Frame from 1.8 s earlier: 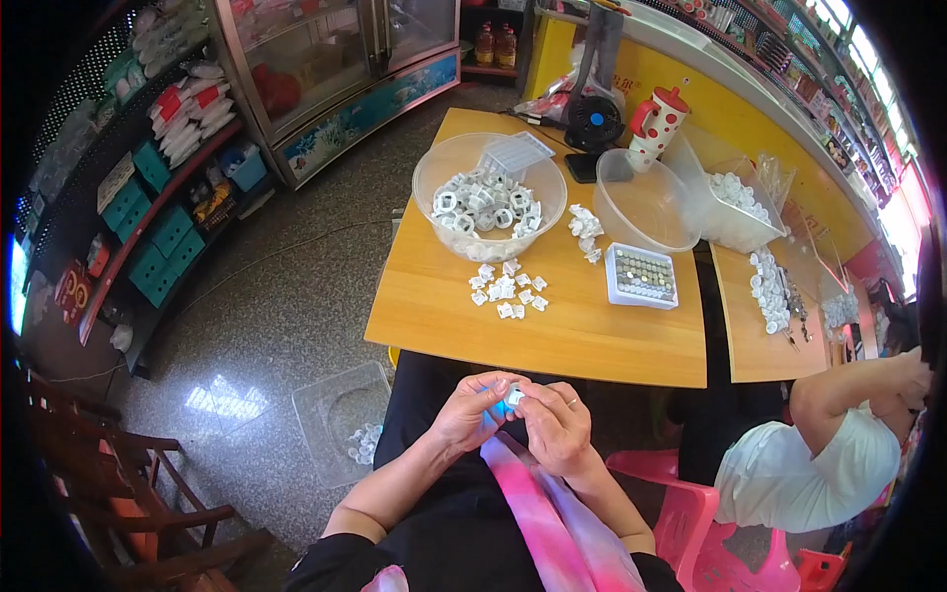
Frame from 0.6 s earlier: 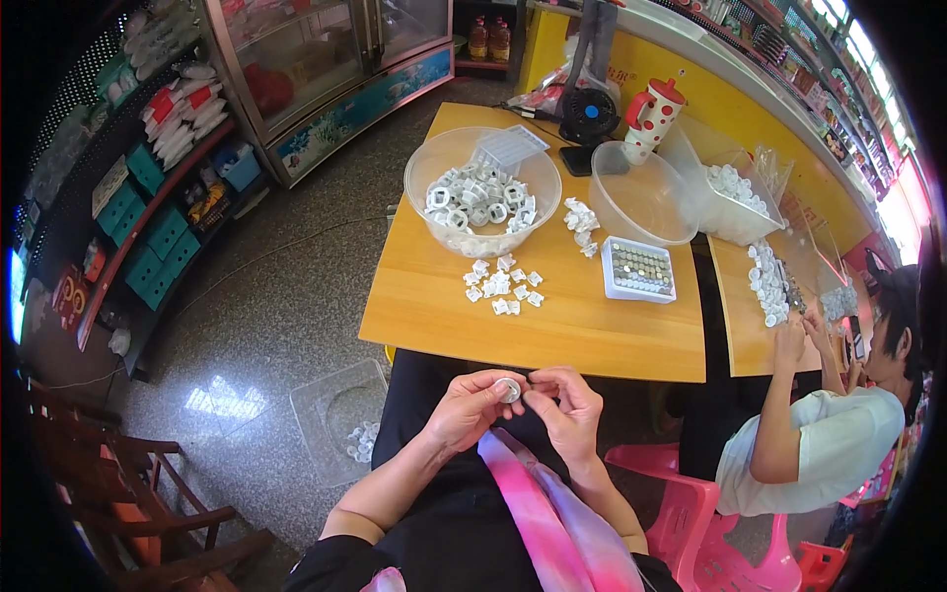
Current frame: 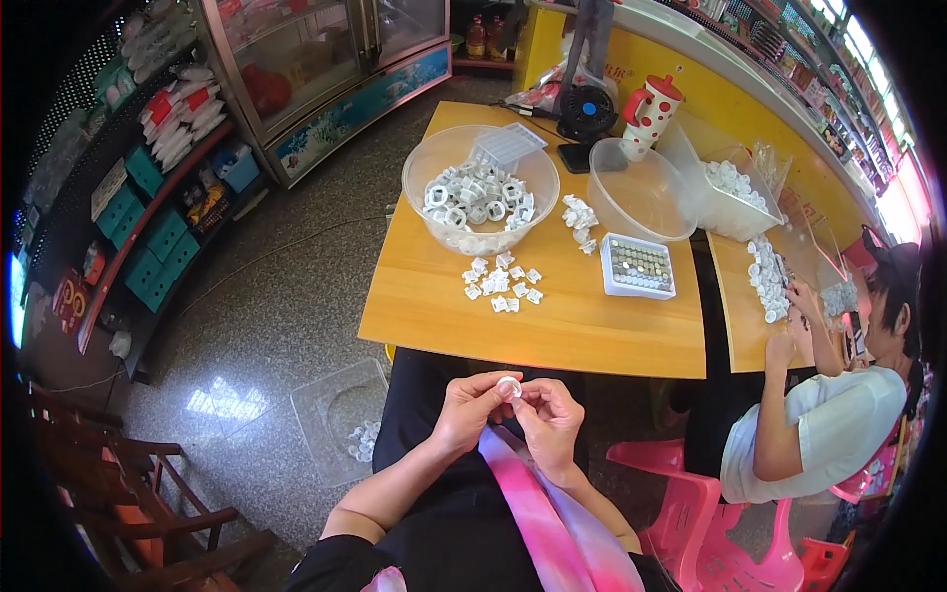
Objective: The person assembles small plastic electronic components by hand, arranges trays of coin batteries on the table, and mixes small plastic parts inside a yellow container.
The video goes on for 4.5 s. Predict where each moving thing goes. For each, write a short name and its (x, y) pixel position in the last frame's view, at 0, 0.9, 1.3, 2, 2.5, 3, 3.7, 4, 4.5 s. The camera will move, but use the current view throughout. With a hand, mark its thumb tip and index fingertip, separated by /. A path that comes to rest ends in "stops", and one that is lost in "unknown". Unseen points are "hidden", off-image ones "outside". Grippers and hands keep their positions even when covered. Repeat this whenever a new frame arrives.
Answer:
round white plastic housing: (507, 388) (509, 390) (509, 390) (507, 389) (507, 387) (507, 392) (366, 385) hidden hidden
left hand: (507, 385)/(519, 376) (506, 384)/(521, 379) (511, 387)/(524, 386) (511, 388)/(518, 382) (508, 394)/(521, 382) (506, 399)/(519, 383) (370, 384)/(375, 383) (381, 430)/(377, 432) (365, 433)/(363, 430)
right hand: (514, 397)/(519, 389) (515, 394)/(521, 389) (516, 395)/(522, 390) (514, 401)/(523, 397) (515, 395)/(523, 385) (515, 394)/(519, 387) (520, 391)/(517, 380) (530, 354)/(530, 349) (519, 333)/(521, 329)

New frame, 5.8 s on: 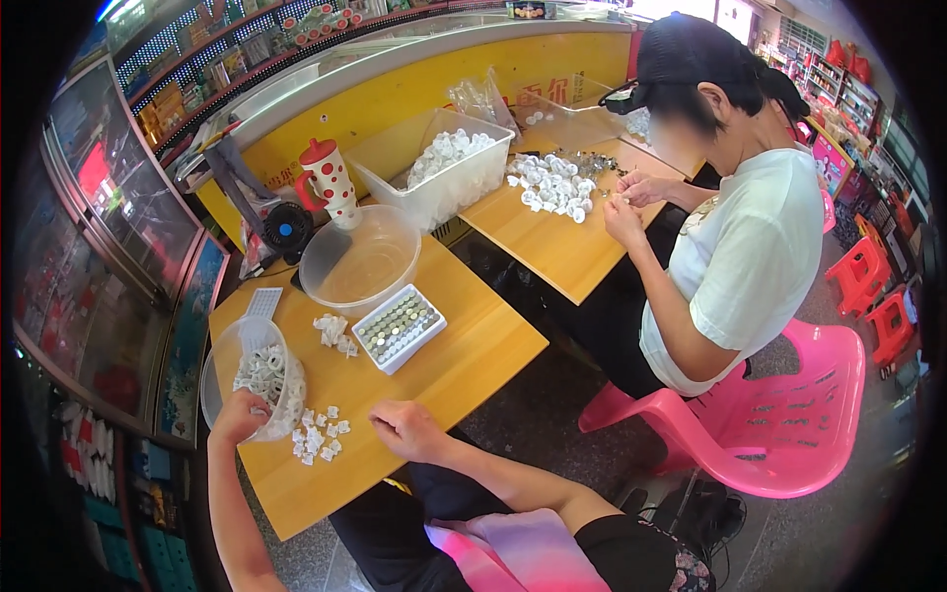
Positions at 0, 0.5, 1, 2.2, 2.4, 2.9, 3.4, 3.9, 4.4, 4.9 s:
round white plastic housing: hidden hidden (233, 408) (380, 433) (376, 440) (369, 454) (370, 476) (375, 483) (373, 478) (371, 489)
left hand: (267, 423)/(268, 412) (258, 411)/(256, 406) (229, 395)/(229, 392) (371, 424)/(357, 396) (380, 427)/(365, 394) (346, 444)/(368, 430) (366, 476)/(371, 453) (371, 480)/(378, 471) (357, 479)/(372, 462) (359, 496)/(375, 471)
right hand: (379, 423)/(377, 419) (378, 422)/(377, 419) (377, 424)/(377, 421) (390, 428)/(383, 406) (393, 423)/(386, 403) (385, 461)/(371, 443) (385, 474)/(372, 460) (444, 318)/(440, 312) (390, 410)/(392, 407) (390, 470)/(385, 471)

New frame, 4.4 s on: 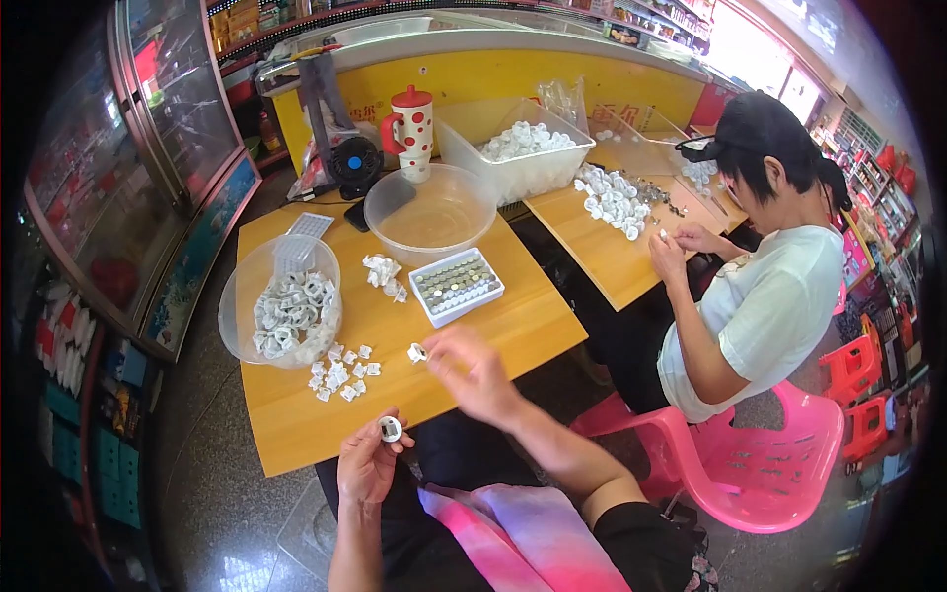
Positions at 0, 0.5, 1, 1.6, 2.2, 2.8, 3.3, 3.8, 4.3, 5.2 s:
round white plastic housing: (391, 429) (393, 439) (399, 442) (398, 443) (394, 444) (385, 440) (391, 440) (397, 447) (395, 451) (387, 457)
left hand: (374, 426)/(393, 413) (380, 443)/(399, 421) (389, 447)/(397, 425) (390, 446)/(396, 427) (380, 448)/(390, 429) (368, 443)/(384, 426) (373, 441)/(390, 425) (386, 449)/(395, 432) (387, 453)/(395, 438) (392, 457)/(397, 447)
right hand: (435, 361)/(437, 359) (420, 422)/(415, 422) (415, 444)/(404, 433) (413, 446)/(401, 442) (416, 424)/(413, 419) (473, 286)/(472, 284) (452, 298)/(449, 295) (410, 448)/(403, 441) (410, 453)/(396, 447) (403, 455)/(404, 451)

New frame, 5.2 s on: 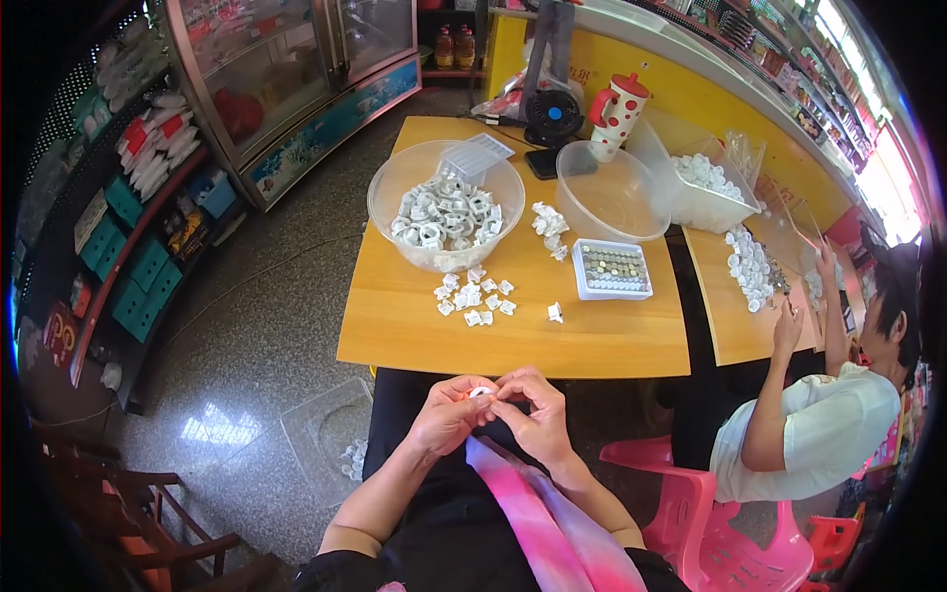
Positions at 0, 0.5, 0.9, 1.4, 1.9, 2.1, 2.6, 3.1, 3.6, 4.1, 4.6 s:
round white plastic housing: (481, 395) (471, 386) (479, 379) (460, 388) (466, 387) (468, 391) (476, 396) (480, 408) stops
small white plastic cover: hidden hidden hidden hidden (508, 316) (508, 319) (491, 398) (481, 410) stops
left hand: (485, 398)/(494, 390) (474, 380)/(483, 384) (469, 377)/(488, 364) (448, 391)/(472, 375) (451, 385)/(473, 373) (448, 383)/(475, 380) (460, 380)/(478, 382) (467, 390)/(485, 394) stops
right hand: (497, 400)/(503, 397) (529, 384)/(530, 382) (574, 346)/(576, 347) (520, 308)/(520, 300) (516, 320)/(517, 313) (519, 324)/(516, 321) (492, 410)/(497, 402) (488, 425)/(491, 418) (495, 423)/(493, 415) (497, 414)/(492, 404) (494, 424)/(489, 410)

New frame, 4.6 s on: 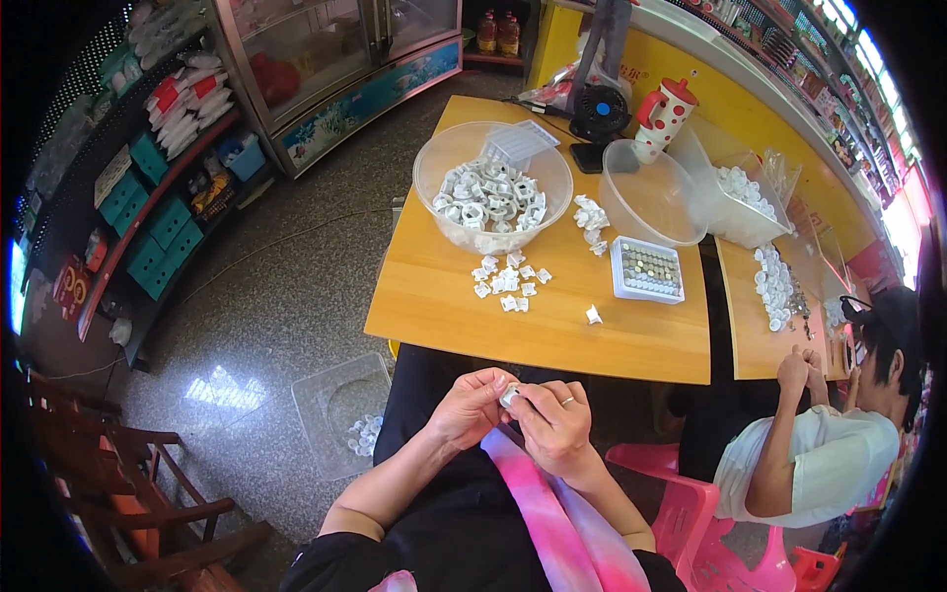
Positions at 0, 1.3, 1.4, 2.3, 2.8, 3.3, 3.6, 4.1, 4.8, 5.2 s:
round white plastic housing: (511, 395) (516, 396) (517, 395) (521, 393) (519, 394) (520, 397) (518, 394) (475, 394) hidden hidden
round white plastic housing: (593, 315) (593, 315) (593, 315) (593, 315) (593, 315) (593, 315) (593, 315) (593, 315) (586, 308) (586, 361)
small white plastic cover: (511, 395) (516, 396) (517, 395) (522, 393) (520, 394) (520, 397) (518, 394) (475, 394) hidden hidden
left hand: (500, 376)/(515, 382) (505, 391)/(521, 378) (506, 391)/(522, 379) (512, 391)/(526, 377) (515, 394)/(526, 378) (518, 398)/(527, 381) (516, 397)/(525, 380) (469, 399)/(474, 378) (362, 422)/(359, 420) (419, 368)/(428, 351)
right hand: (519, 413)/(518, 398) (528, 396)/(525, 388) (528, 395)/(525, 388) (532, 401)/(530, 383) (530, 403)/(527, 387) (530, 405)/(531, 390) (528, 398)/(531, 387) (517, 397)/(515, 387) (578, 316)/(586, 311) (570, 370)/(591, 353)

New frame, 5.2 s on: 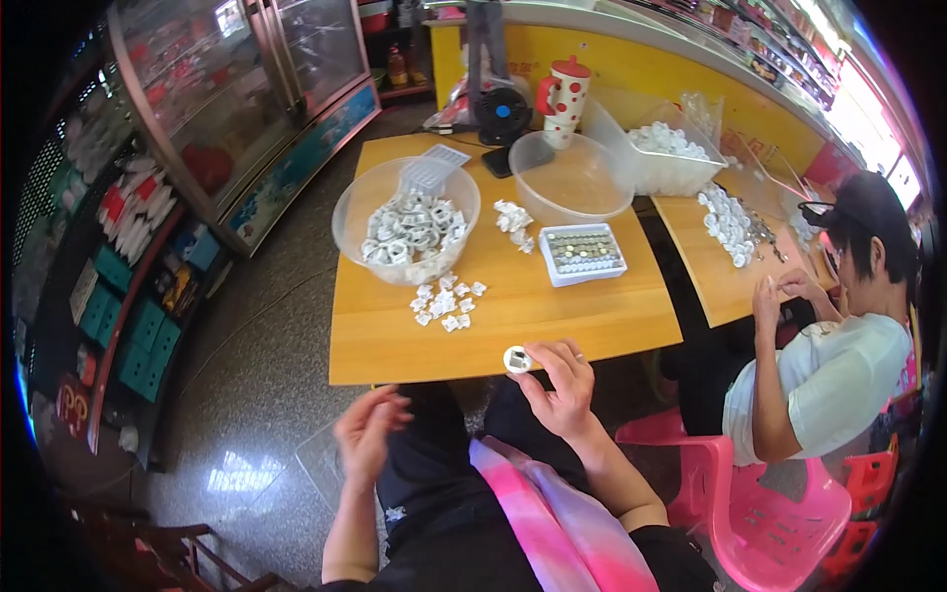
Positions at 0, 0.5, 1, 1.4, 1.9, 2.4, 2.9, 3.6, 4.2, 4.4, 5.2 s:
round white plastic housing: (516, 360) (504, 379) (470, 381) (470, 381) (489, 375) (509, 352) (507, 366) (477, 380) (478, 380) (476, 380) (477, 391)
left hand: (385, 408)/(390, 390) (487, 384)/(500, 359) (464, 398)/(465, 365) (463, 399)/(463, 364) (470, 380)/(479, 353) (490, 363)/(497, 337) (491, 383)/(499, 357) (469, 390)/(480, 368) (466, 390)/(477, 368) (465, 389)/(476, 367) (470, 399)/(479, 374)
right hand: (517, 371)/(529, 350) (511, 391)/(519, 375) (555, 266)/(560, 265) (549, 267)/(552, 265) (516, 350)/(517, 347) (539, 354)/(543, 352) (520, 376)/(520, 366) (509, 391)/(501, 377) (577, 260)/(576, 255) (571, 258)/(573, 258) (497, 398)/(493, 385)

